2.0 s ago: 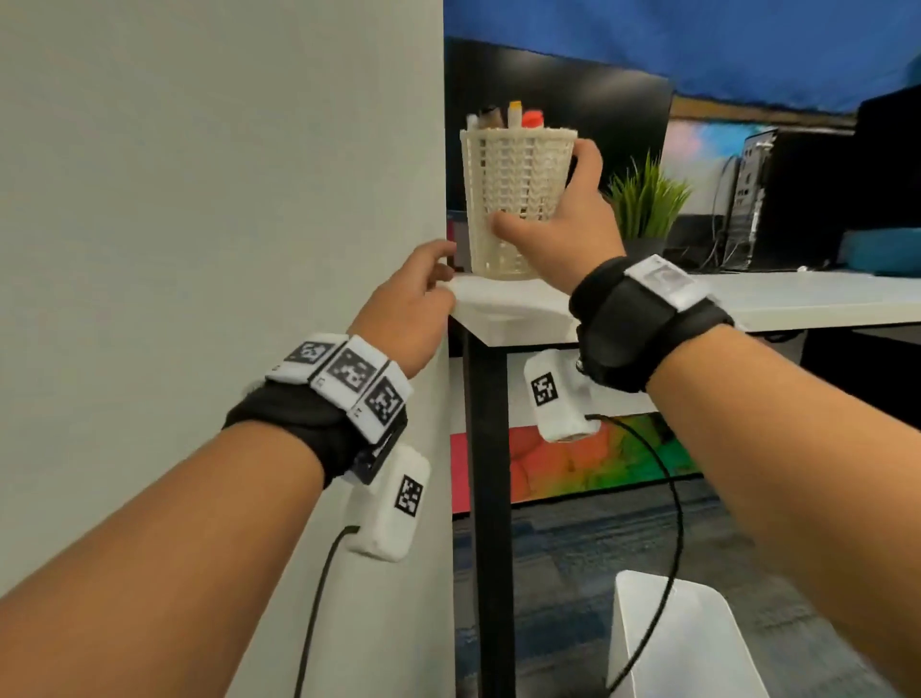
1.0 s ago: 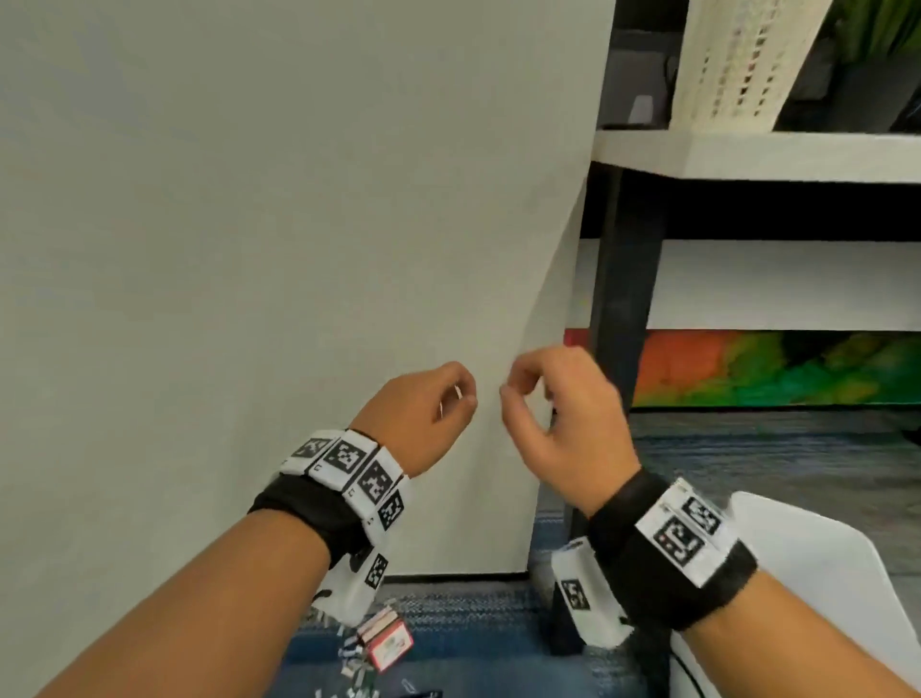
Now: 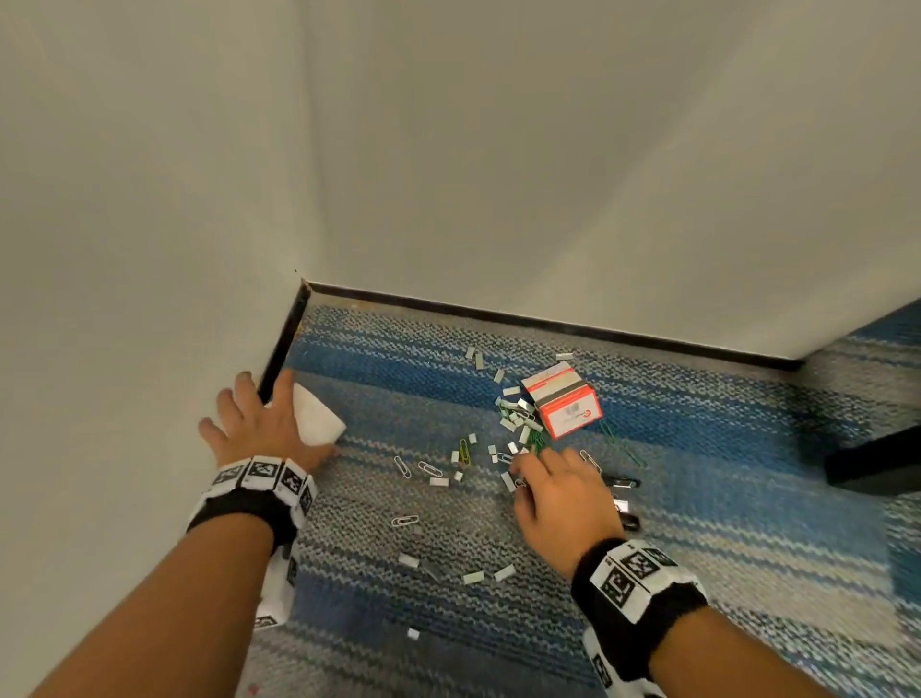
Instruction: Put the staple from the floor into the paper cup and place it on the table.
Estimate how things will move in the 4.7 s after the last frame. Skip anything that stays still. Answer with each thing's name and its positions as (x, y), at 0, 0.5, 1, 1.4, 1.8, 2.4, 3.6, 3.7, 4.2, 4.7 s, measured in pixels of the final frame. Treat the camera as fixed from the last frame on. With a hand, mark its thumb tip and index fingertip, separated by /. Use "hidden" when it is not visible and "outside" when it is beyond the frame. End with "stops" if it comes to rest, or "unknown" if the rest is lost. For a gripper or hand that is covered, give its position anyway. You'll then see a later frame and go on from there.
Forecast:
white paper cup: (308, 417) (404, 434) (712, 514) (776, 473) (778, 480) stops
left hand: (342, 451)/(288, 380) (422, 416)/(364, 373) (631, 442)/(683, 487) (613, 510)/(611, 524) (433, 547)/(436, 538) (438, 575)/(436, 569) (743, 504)/(754, 498) (655, 493)/(659, 487) (409, 578)/(410, 546) (383, 540)/(390, 560)
right hand: (523, 497)/(520, 488) (437, 544)/(454, 458) (631, 576)/(760, 442) (716, 504)/(795, 422) (557, 548)/(547, 525) (482, 587)/(472, 573) (814, 484)/(783, 470) (757, 477)/(729, 470) (501, 510)/(497, 507) (448, 495)/(435, 475)

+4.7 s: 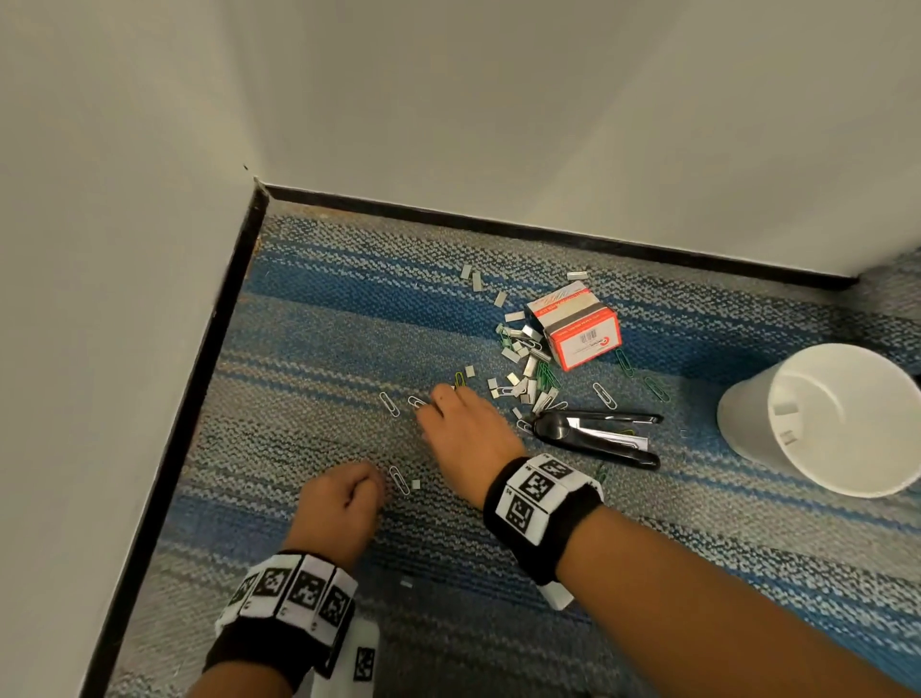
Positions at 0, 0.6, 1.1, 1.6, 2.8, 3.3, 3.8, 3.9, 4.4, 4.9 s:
black stapler: (596, 436) (596, 436) (596, 436) (596, 436) (596, 436) (656, 425) (589, 489) stops
left hand: (370, 486)/(378, 508) (400, 582)/(404, 555) (412, 539)/(413, 534) (435, 477)/(400, 475) (832, 449)/(841, 432) (466, 396)/(473, 366) (480, 397)/(478, 366) (480, 396)/(473, 374) (471, 409)/(456, 373) (448, 410)/(448, 394)
right hand: (442, 435)/(427, 413) (458, 453)/(443, 435) (456, 486)/(469, 467) (488, 477)/(474, 480) outside (535, 394)/(536, 382) (554, 409)/(551, 383) (550, 408)/(559, 384) (558, 402)/(582, 410) (573, 399)/(580, 405)

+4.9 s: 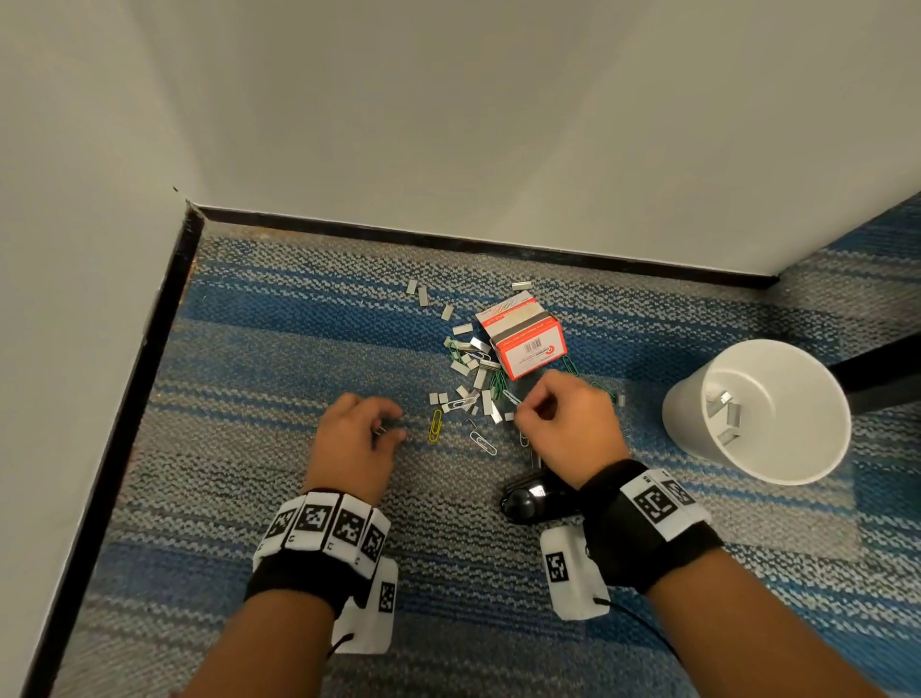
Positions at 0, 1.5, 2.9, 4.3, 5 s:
bunch of silver staple strips: (472, 374) (472, 374) (472, 384) (788, 420) (727, 418)
left hand: (400, 428)/(399, 411) (426, 377)/(420, 385) (464, 406)/(457, 403) (775, 424)/(807, 418) (494, 367)/(497, 354)
right hand: (523, 408)/(530, 414) (492, 406)/(509, 409) (483, 399)/(493, 395) (821, 426)/(802, 407) (556, 385)/(532, 376)

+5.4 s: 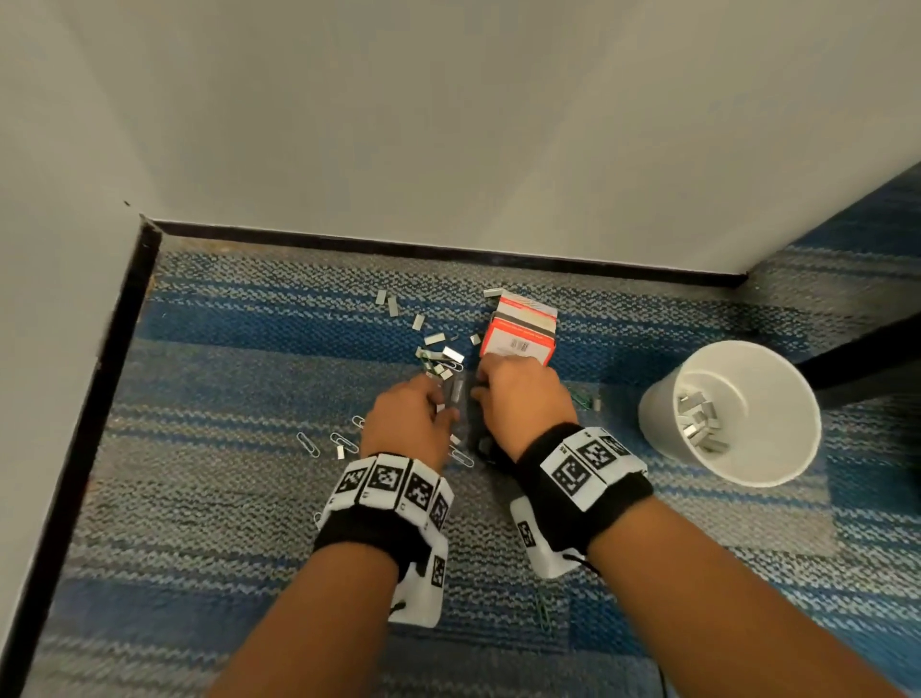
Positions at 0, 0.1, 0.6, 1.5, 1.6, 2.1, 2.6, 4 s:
red and white staple box: (521, 330) (532, 324) (559, 323) stops
left hand: (454, 404)/(442, 398) (448, 405)/(441, 401) (429, 386)/(434, 399) (448, 401)/(430, 409) (457, 407)/(442, 415) (444, 419)/(462, 419) (462, 432)/(458, 418) (446, 385)/(435, 371)
right hand: (478, 384)/(483, 375) (485, 386)/(491, 368) (494, 375)/(490, 371) (505, 380)/(493, 369) (486, 397)/(485, 380) (476, 396)/(472, 381) (481, 413)/(465, 413) (571, 388)/(590, 384)

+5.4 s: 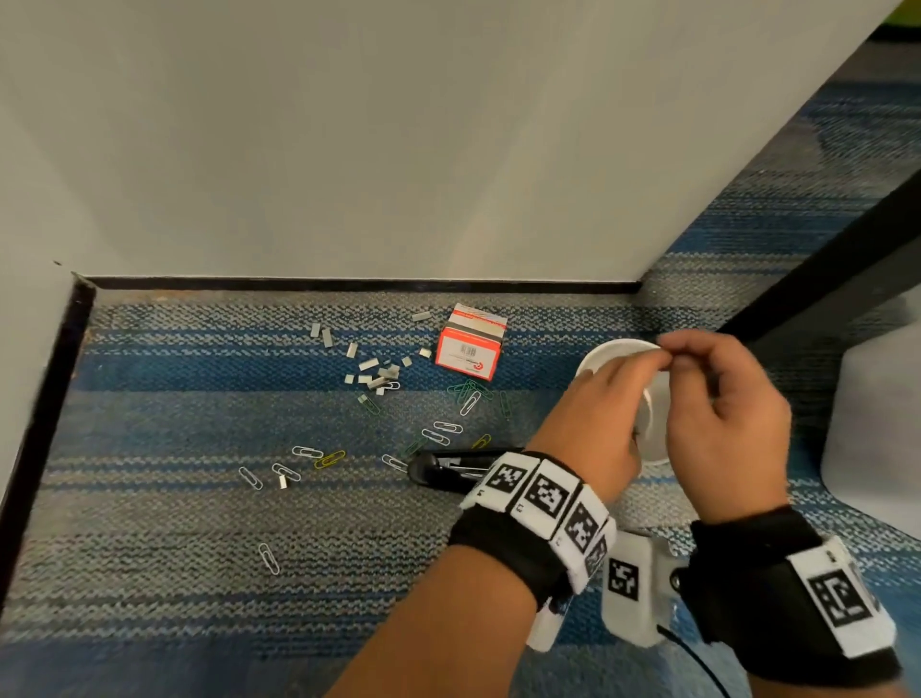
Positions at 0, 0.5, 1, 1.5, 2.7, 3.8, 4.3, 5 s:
left hand: (627, 421)/(669, 353) (350, 388)/(357, 363) (361, 370)/(358, 357) (359, 375)/(373, 381) (362, 397)/(360, 399) (627, 379)/(626, 371) (589, 413)/(643, 333) (357, 400)/(356, 374)
right hand: (686, 361)/(659, 338) (400, 382)/(394, 364) (398, 365)/(389, 351) (403, 370)/(399, 341) (394, 371)/(407, 366) (684, 400)/(652, 373) (655, 363)/(635, 330) (430, 367)/(417, 361)

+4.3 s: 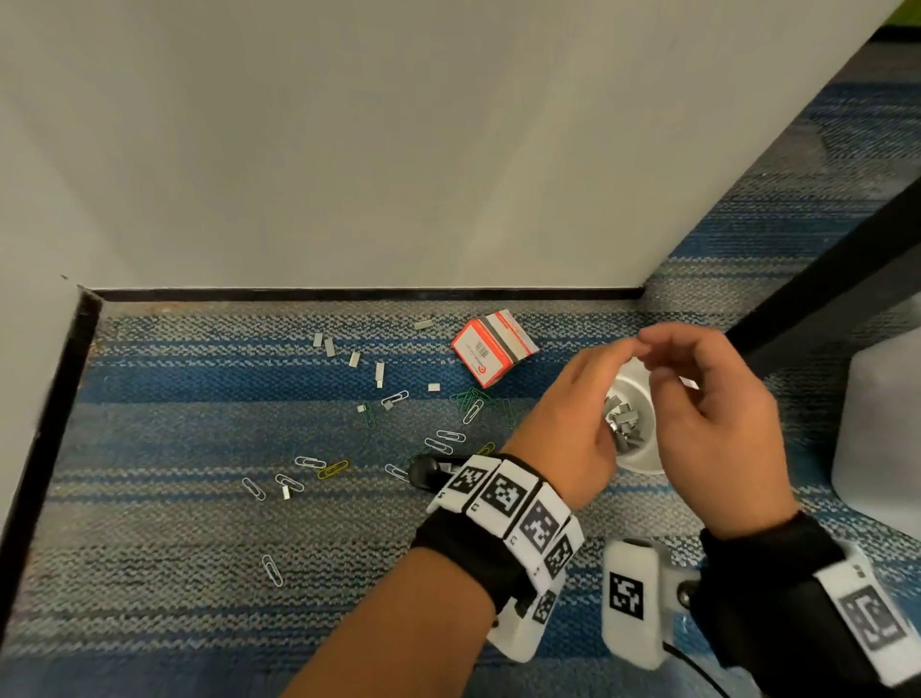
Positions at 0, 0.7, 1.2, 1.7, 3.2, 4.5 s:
left hand: (592, 422)/(646, 341) (360, 410)/(359, 383) (334, 385)/(341, 380) (353, 355)/(340, 329) (315, 338)/(308, 351) (541, 350)/(559, 330)
right hand: (658, 371)/(637, 338) (432, 376)/(419, 370) (386, 364)/(379, 346) (372, 367)/(374, 372) (390, 377)/(365, 383) (641, 424)/(624, 428)

